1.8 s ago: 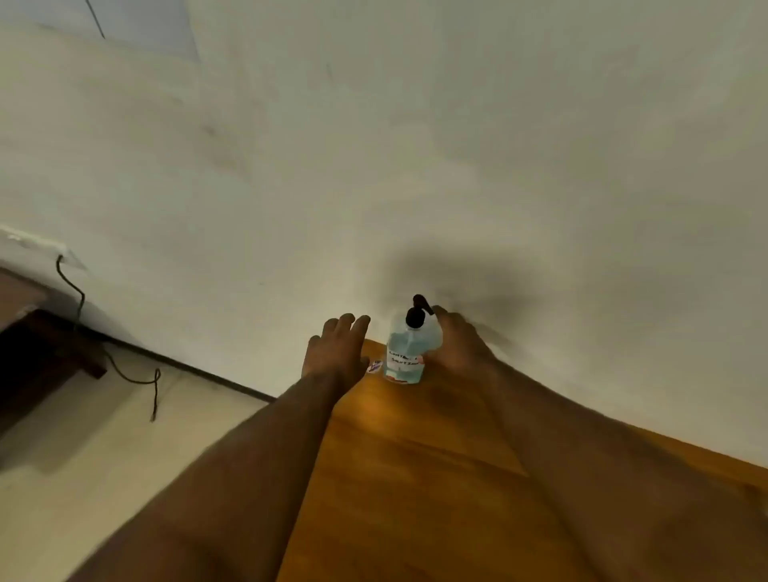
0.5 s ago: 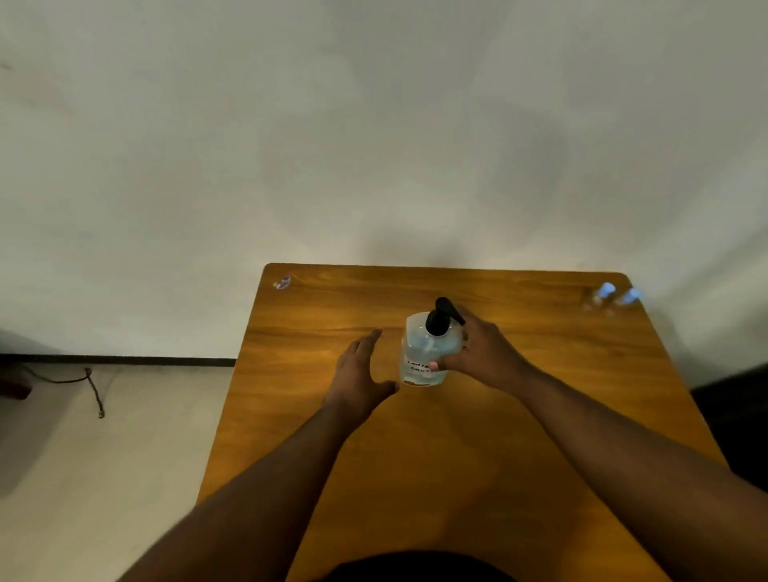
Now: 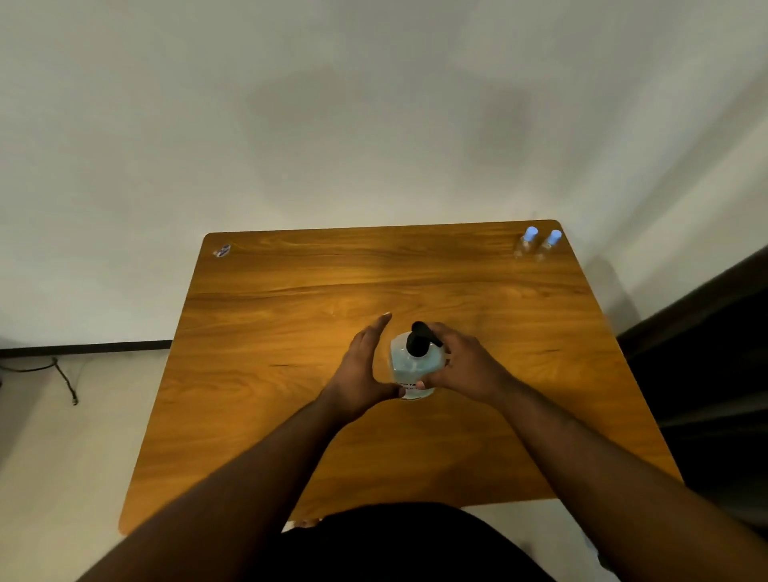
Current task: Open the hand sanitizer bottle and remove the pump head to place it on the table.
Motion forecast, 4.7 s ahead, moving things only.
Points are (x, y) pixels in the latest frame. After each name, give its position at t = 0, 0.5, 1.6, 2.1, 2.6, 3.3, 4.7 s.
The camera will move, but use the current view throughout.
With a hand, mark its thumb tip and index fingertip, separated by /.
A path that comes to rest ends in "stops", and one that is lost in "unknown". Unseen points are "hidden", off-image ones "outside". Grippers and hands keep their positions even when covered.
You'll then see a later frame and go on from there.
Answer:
large clear hand sanitizer bottle: (415, 366) (425, 378) (424, 381) (408, 377) (409, 375) (411, 371) (419, 371)
black pump head with white tube: (419, 342) (435, 350) (434, 356) (416, 346) (416, 347) (416, 342) (457, 277)
left hand: (408, 392)/(386, 315) (437, 400)/(426, 342) (429, 405)/(423, 344) (411, 397)/(407, 338) (413, 390)/(410, 335) (428, 388)/(411, 335) (426, 392)/(411, 337)
right hand: (415, 387)/(413, 329) (425, 371)/(434, 339) (422, 384)/(434, 327) (405, 367)/(414, 328) (412, 363)/(416, 318) (406, 358)/(414, 325) (445, 291)/(440, 265)

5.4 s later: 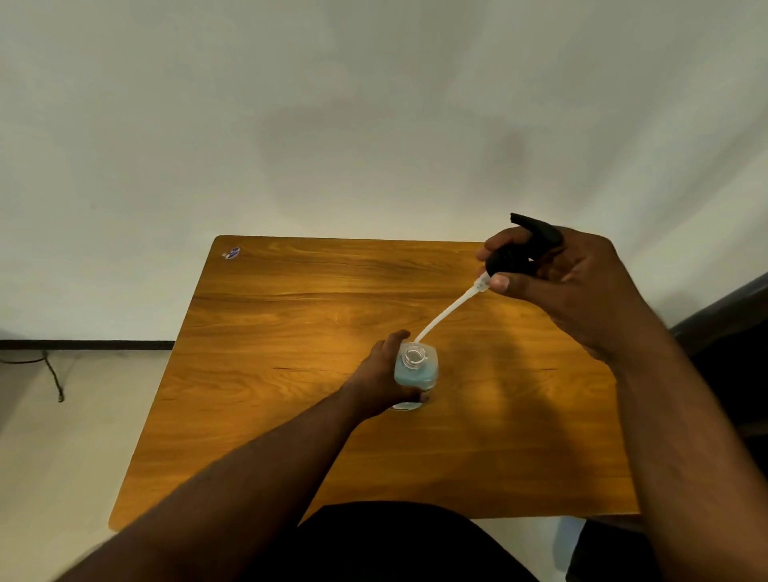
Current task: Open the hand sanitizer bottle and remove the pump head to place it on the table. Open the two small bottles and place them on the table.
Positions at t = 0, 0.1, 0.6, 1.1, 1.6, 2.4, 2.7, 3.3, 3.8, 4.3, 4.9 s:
black pump head with white tube: (494, 271) (497, 262) (309, 339) (291, 367) (283, 366) stops
small clear bottle: (545, 269) (545, 269) (545, 269) (545, 269) (545, 269) (545, 269) (545, 269) (549, 274) (525, 340) (512, 376) (527, 335)
small blue cap: (554, 257) (554, 257) (554, 257) (554, 257) (554, 257) (554, 257) (554, 257) (557, 267) (538, 329) (522, 366) (536, 322)
left hand: (432, 399)/(408, 332) (434, 395)/(399, 320) (278, 399)/(262, 341) (232, 415)/(235, 357) (245, 384)/(249, 332) (507, 297)/(504, 252) (519, 311)/(510, 271) (509, 327)/(494, 302) (542, 347)/(531, 323) (530, 381)/(529, 364) (548, 341)/(550, 327)
right hand: (493, 283)/(489, 250) (498, 273)/(491, 236) (311, 345)/(290, 337) (300, 391)/(298, 385) (273, 331)/(258, 324) (555, 252)/(551, 256) (567, 258)/(562, 254) (559, 261)/(558, 262) (533, 326)/(542, 329) (530, 363)/(519, 358) (546, 326)/(537, 293)

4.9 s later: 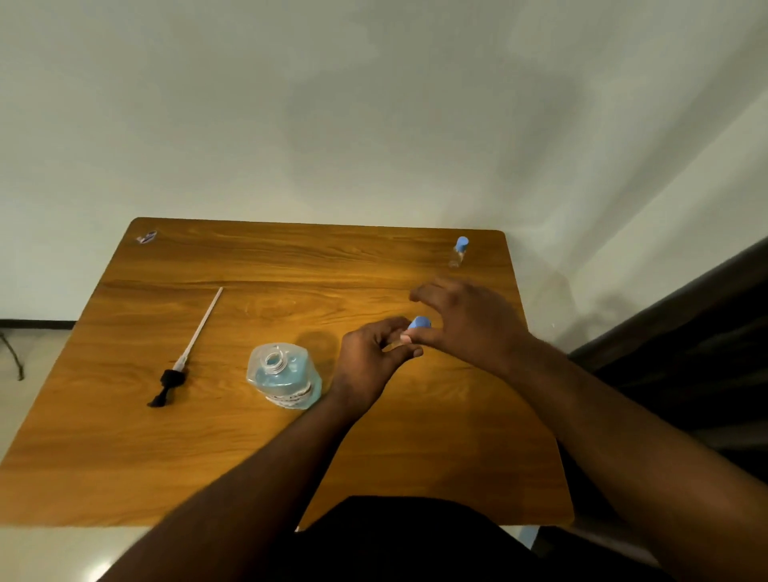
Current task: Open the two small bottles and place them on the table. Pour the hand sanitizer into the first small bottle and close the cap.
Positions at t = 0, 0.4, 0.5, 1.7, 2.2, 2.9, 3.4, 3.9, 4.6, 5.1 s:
small clear bottle: (400, 340) (391, 336) (384, 333) hidden hidden hidden (384, 345) stops
small blue cap: (419, 324) (427, 310) (432, 318) (415, 349) stops
small clear bottle: (457, 257) (457, 257) (457, 257) (457, 257) (455, 260) (418, 327) (391, 367) (392, 373) (387, 386) (387, 394)
small blue cap: (462, 244) (462, 244) (462, 244) (462, 244) (459, 247) (440, 304) (413, 347) (413, 357) (421, 378) (422, 383)
left hand: (419, 348)/(421, 332) (404, 347)/(399, 327) (396, 340)/(389, 323) (433, 298)/(418, 271) (447, 295)/(432, 264) (444, 323)/(438, 302) (412, 372)/(409, 348) (410, 378)/(408, 356) (391, 391)/(392, 369) (392, 402)/(388, 378)
right hand: (407, 333)/(406, 295) (432, 315)/(411, 291) (432, 329)/(420, 307) (462, 288)/(459, 268) (465, 253)/(458, 231) (439, 306)/(437, 294) (403, 353)/(400, 334) (408, 356)/(396, 346) (421, 385)/(418, 373) (420, 399)/(419, 363)

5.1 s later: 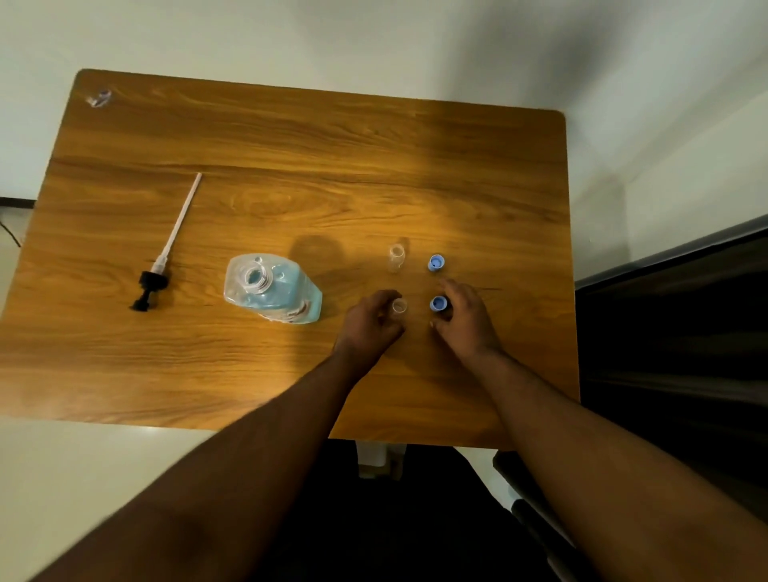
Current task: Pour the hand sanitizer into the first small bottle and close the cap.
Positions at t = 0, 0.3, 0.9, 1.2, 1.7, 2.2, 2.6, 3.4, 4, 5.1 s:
large clear hand sanitizer bottle: (274, 289) (274, 289) (263, 302) (246, 283) (323, 112) (385, 41) (376, 16) outside outside outside
small clear bottle: (397, 308) (389, 312) (215, 258) (119, 227) (269, 191) (301, 187) (289, 189) (286, 180) (277, 176) (290, 177)
small blue cap: (439, 304) (434, 306) (420, 312) stops
left hand: (401, 323)/(399, 295) (400, 325)/(396, 305) (223, 288)/(214, 234) (135, 254)/(107, 182) (276, 218)/(261, 136) (316, 225)/(284, 94) (298, 235)/(277, 125) (293, 225)/(266, 112) (291, 211)/(259, 97) (302, 212)/(281, 102)
right hand: (434, 320)/(438, 279) (417, 321)/(423, 288) (227, 316)/(258, 245) (233, 300)/(246, 224) (316, 174)/(310, 45) (368, 150)/outside (359, 136)/outside (368, 111)/outside (373, 101)/outside (383, 104)/outside

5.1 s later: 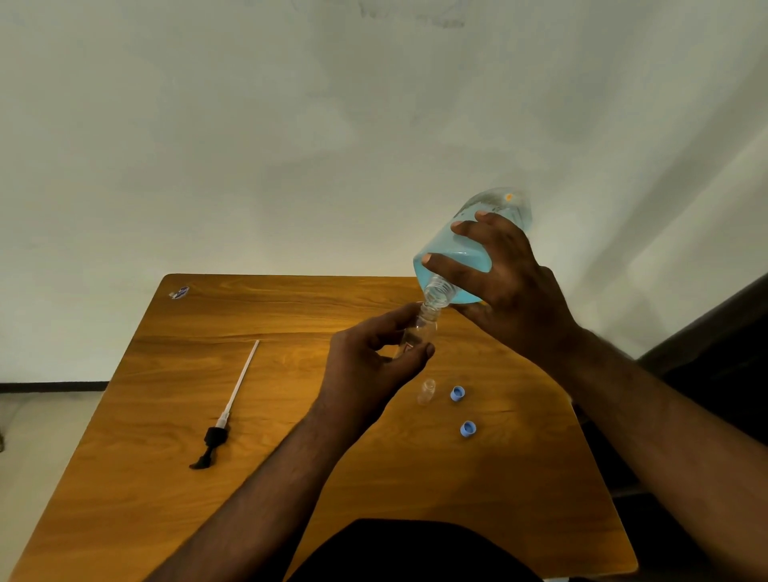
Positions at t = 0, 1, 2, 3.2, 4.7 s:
large clear hand sanitizer bottle: (469, 247) (471, 246) (468, 246) (440, 271) (364, 380)
small clear bottle: (419, 331) (418, 333) (415, 336) (399, 307) (439, 377)
left hand: (428, 349)/(416, 297) (429, 351)/(416, 297) (426, 353)/(413, 300) (409, 328)/(402, 280) (446, 392)/(435, 363)
right hand: (453, 293)/(433, 245) (454, 294)/(433, 246) (450, 296)/(428, 246) (413, 299)/(427, 233) (459, 433)/(447, 415)

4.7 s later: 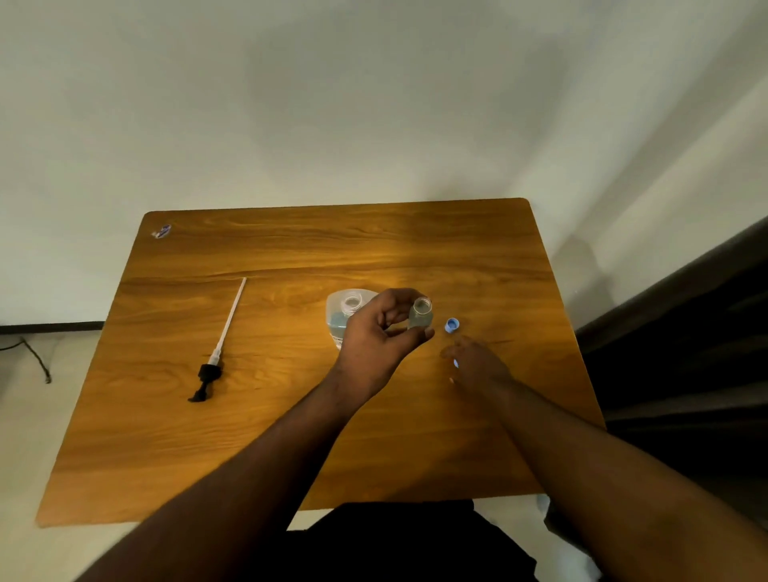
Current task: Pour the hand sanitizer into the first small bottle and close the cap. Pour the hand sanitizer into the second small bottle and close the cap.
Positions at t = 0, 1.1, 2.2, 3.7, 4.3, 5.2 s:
large clear hand sanitizer bottle: (348, 317) (348, 317) (348, 317) (348, 317) (348, 317) (371, 303)
small clear bottle: hidden hidden hidden (428, 324) (368, 340) (319, 316)
small clear bottle: (420, 316) (410, 330) (406, 353) (493, 335) (476, 344) (442, 360)
small blue cap: (456, 362) (434, 298) (436, 315) (485, 336) stops
left hand: (426, 331)/(415, 301) (428, 331)/(421, 288) (434, 339)/(430, 293) (436, 326)/(421, 310) (389, 346)/(364, 333) (331, 323)/(326, 292)
right hand: (451, 368)/(441, 350) (436, 309)/(416, 284) (432, 336)/(423, 312) (476, 342)/(474, 316) (384, 342)/(388, 286) (346, 323)/(360, 270)

